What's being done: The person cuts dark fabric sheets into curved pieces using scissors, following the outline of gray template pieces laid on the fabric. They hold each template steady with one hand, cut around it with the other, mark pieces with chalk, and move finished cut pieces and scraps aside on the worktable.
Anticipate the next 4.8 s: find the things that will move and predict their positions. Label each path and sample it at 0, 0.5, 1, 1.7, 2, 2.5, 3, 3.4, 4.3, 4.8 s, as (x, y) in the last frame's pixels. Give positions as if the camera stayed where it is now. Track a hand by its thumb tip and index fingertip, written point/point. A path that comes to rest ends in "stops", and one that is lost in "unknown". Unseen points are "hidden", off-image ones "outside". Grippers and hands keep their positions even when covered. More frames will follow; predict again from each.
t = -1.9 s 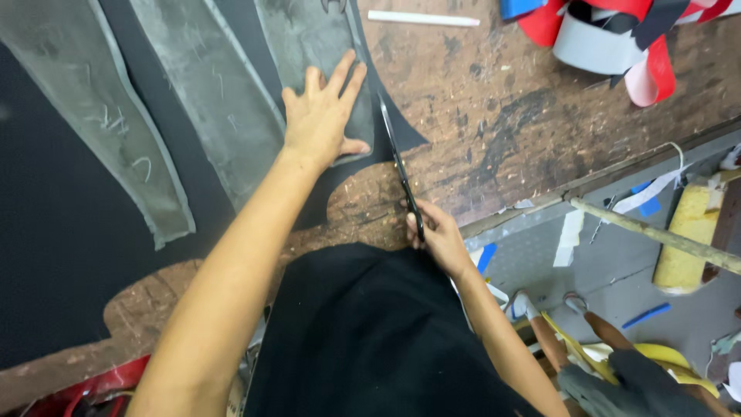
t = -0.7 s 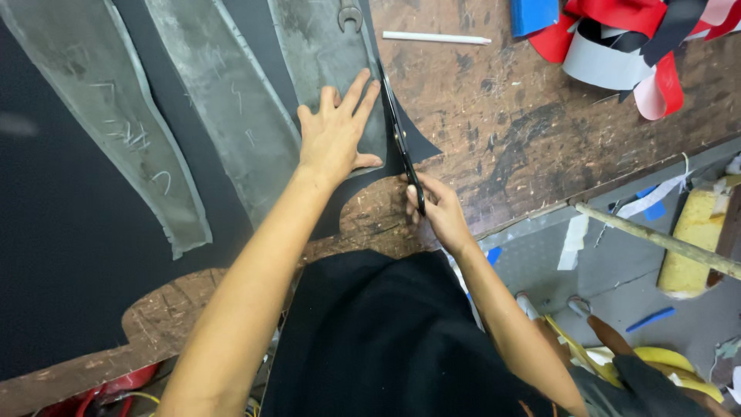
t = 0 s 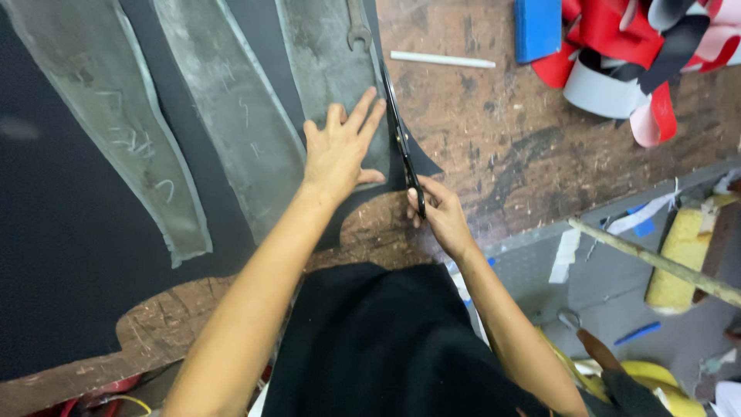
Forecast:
black-handled tailor scissors: (403, 141) (397, 108) (390, 64) (388, 28) (385, 9) outside outside outside outside outside
white chalk pencil: (442, 60) (442, 60) (442, 60) (442, 60) (442, 60) (442, 60) (448, 67) (409, 66) (448, 63) (448, 63)
left hand: (376, 185)/(380, 100) (375, 176)/(378, 88) (373, 165)/(377, 78) (377, 110)/(372, 38) outside outside outside outside outside outside
right hand: (408, 191)/(403, 178) (403, 162)/(397, 153) (401, 126)/(395, 118) (399, 85)/(392, 79) (398, 67)/(393, 62) (390, 30)/(385, 25) outside outside outside outside

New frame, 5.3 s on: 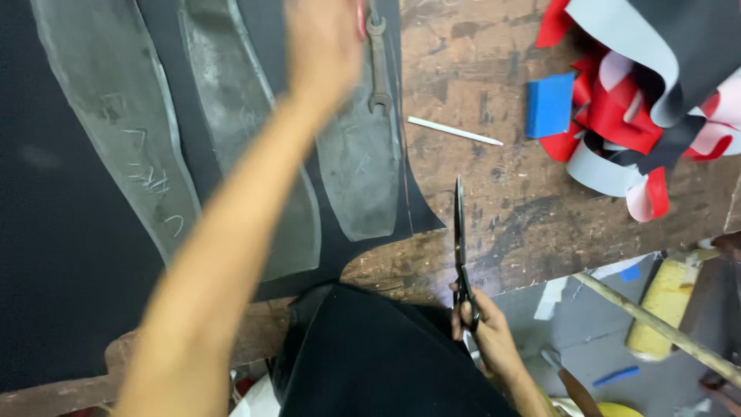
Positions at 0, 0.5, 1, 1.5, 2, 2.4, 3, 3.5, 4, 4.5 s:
black-handled tailor scissors: (461, 257) (507, 272) (473, 290) (489, 282) (459, 299) (422, 295) (398, 301) (418, 319) (446, 318) (491, 273)
white chalk pencil: (455, 131) (454, 148) (453, 163) stops
left hand: (364, 30)/(360, 13) (420, 156)/(438, 131) (340, 262)/(332, 251) (382, 318)/(379, 304) (363, 313)/(361, 306) (347, 290)/(346, 263) (337, 291)/(334, 262) (337, 296)/(335, 266) (330, 285)/(336, 269) (392, 299)/(392, 289)
right hand: (461, 305)/(450, 289) (506, 317)/(493, 302) (502, 339)/(486, 326) (525, 316)/(511, 303) (495, 330)/(481, 317) (452, 330)/(441, 316) (415, 345)/(410, 324) (446, 362)/(434, 340) (471, 362)/(460, 340) (539, 301)/(523, 286)

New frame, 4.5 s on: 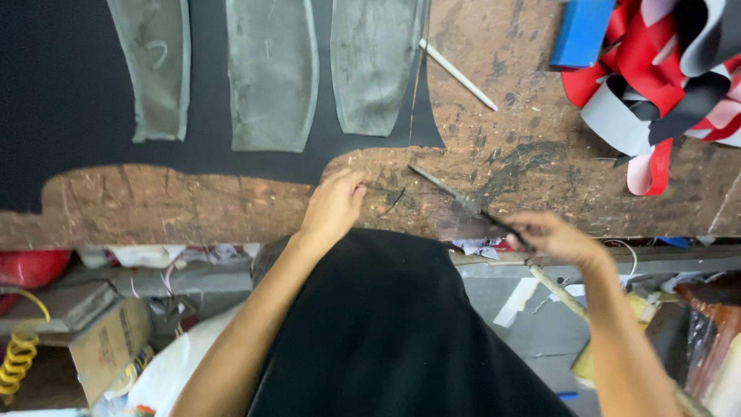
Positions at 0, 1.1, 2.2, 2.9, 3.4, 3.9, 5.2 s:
black-handled tailor scissors: (470, 206) (500, 152) (522, 119) (522, 120) (523, 120) (533, 114) (410, 240)
left hand: (363, 188)/(366, 179) (358, 64)/(362, 46) outside outside outside unknown
right hand: (512, 238)/(499, 225) (549, 174)/(529, 165) (515, 160)/(523, 140) (513, 160)/(521, 143) (517, 159)/(525, 140) (524, 160)/(529, 145) (423, 285)/(419, 269)

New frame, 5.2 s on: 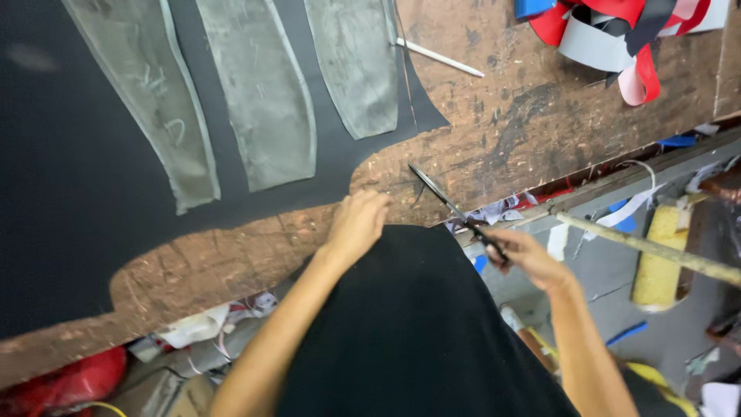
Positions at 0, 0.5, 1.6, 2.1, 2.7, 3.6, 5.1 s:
black-handled tailor scissors: (459, 213) (472, 125) (446, 118) (433, 122) (485, 159) (395, 193) (372, 180)
dark fabric sheet with white backing: (197, 52) (201, 117) (233, 163) (229, 157) (219, 136) (223, 113) (203, 83)
left hand: (386, 208)/(388, 202) (386, 158)/(383, 159) (362, 148)/(356, 147) (361, 150)/(354, 149) (376, 148)/(372, 143) (349, 151)/(347, 145) (339, 161)/(337, 158)
right hand: (489, 248)/(477, 236) (527, 120)/(504, 121) (500, 111)/(477, 113) (489, 116)/(464, 115) (529, 170)/(512, 171) (416, 234)/(407, 222) (388, 221)/(379, 209)

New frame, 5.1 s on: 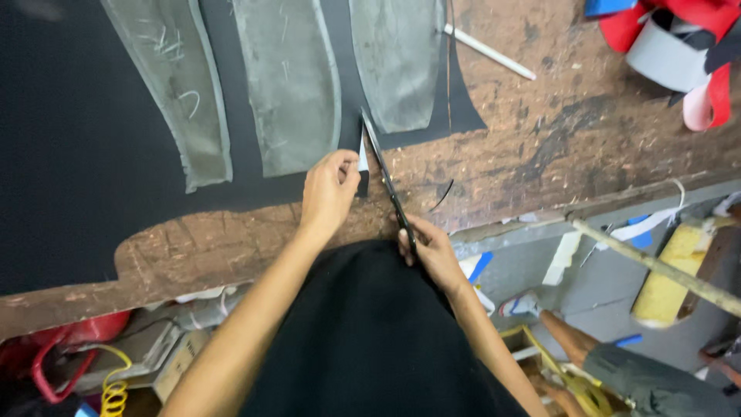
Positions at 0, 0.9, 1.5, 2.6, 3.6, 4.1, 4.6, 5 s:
black-handled tailor scissors: (389, 185) (362, 142) (354, 123) (341, 16) outside outside outside outside
dark fabric sheet with white backing: (220, 46) (171, 30) (162, 5) outside outside outside outside outside
left hand: (355, 166)/(354, 160) (324, 170)/(323, 161) (299, 167)/(300, 160) (254, 154)/(255, 146) (221, 156)/(221, 150) (206, 159)/(208, 154) (191, 158)/(193, 151) (131, 129)/(129, 125)
right hand: (399, 233)/(392, 217) (366, 200)/(360, 187) (352, 174)/(347, 162) (336, 76)/(331, 74) outside outside outside outside

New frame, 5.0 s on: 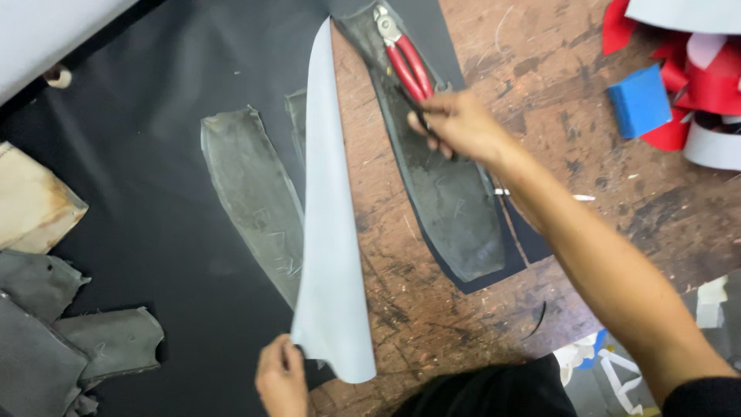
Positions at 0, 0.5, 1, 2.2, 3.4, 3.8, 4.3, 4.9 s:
black-handled tailor scissors: (403, 93) (491, 165) (498, 9) outside outside outside outside (548, 24)
dark fabric sheet with white backing: (249, 191) (301, 176) stops
left hand: (286, 342)/(282, 336) (338, 144)/(330, 128) (388, 46)/(370, 4) (388, 43)/outside (389, 48)/(371, 2) (388, 45)/outside (387, 44)/(370, 1) (384, 47)/(372, 12)
right hand: (412, 123)/(412, 127) (529, 206)/(513, 204) (551, 25)/(529, 39) outside outside outside outside (606, 50)/(583, 50)

